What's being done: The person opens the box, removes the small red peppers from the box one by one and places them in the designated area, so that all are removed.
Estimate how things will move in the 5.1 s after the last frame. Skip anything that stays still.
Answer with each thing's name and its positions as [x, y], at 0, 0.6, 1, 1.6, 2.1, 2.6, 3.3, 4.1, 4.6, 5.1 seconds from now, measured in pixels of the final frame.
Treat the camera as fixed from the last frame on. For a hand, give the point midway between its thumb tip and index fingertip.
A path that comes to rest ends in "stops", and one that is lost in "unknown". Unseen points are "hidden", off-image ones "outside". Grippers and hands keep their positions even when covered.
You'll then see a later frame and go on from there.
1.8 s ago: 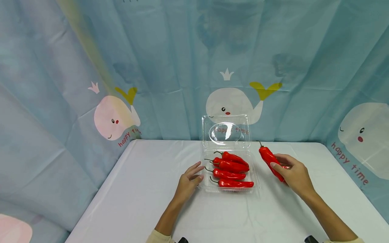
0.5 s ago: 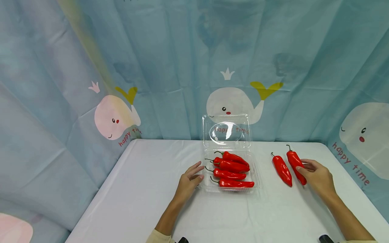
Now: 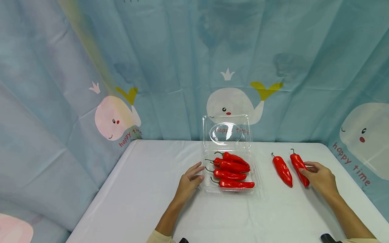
right hand: [303, 168] [303, 169] [305, 168] [308, 166] [302, 162] [290, 158] [268, 157] [243, 164] [233, 167] [230, 167]

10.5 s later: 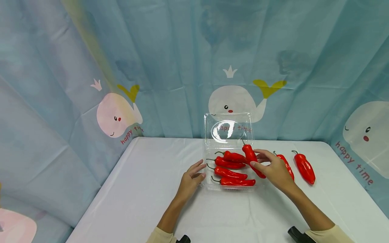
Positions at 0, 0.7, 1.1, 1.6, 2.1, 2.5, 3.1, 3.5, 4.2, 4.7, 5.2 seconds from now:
red pepper: [253, 159] [277, 161] [292, 160] [309, 162] [319, 164] [321, 167] [324, 169] stops
right hand: [250, 158] [276, 158] [292, 158] [310, 160] [322, 162] [324, 165] [327, 167] [328, 167] [332, 167] [331, 162] [316, 153]

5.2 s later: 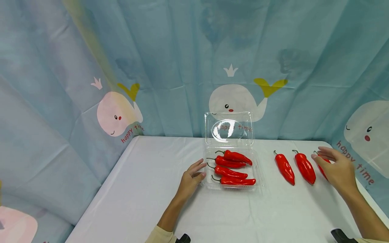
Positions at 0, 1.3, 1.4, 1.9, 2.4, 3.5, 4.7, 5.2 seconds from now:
right hand: [317, 153] [271, 149] [266, 150] [249, 154] [239, 158] [233, 157] stops

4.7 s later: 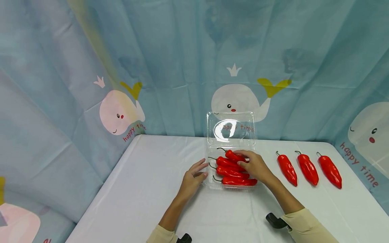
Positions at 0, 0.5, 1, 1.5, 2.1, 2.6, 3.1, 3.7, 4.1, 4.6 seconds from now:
red pepper: [238, 157] [237, 158] [237, 156] [243, 154] [252, 154] [262, 158] [276, 159] [299, 161] [320, 163] [340, 165]
right hand: [233, 160] [234, 159] [235, 157] [240, 151] [251, 150] [261, 153] [277, 155] [302, 157] [324, 159] [346, 161]

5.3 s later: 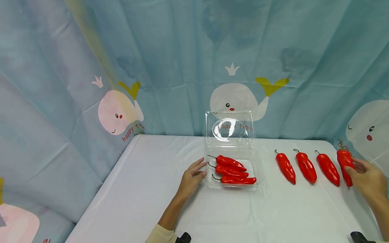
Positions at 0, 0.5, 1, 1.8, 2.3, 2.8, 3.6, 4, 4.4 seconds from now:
red pepper: [346, 166] [343, 166] [340, 166] [335, 167] [332, 163] stops
right hand: [355, 165] [354, 167] [350, 165] [349, 164] [345, 158] [330, 152] [302, 146] [285, 148] [270, 152]

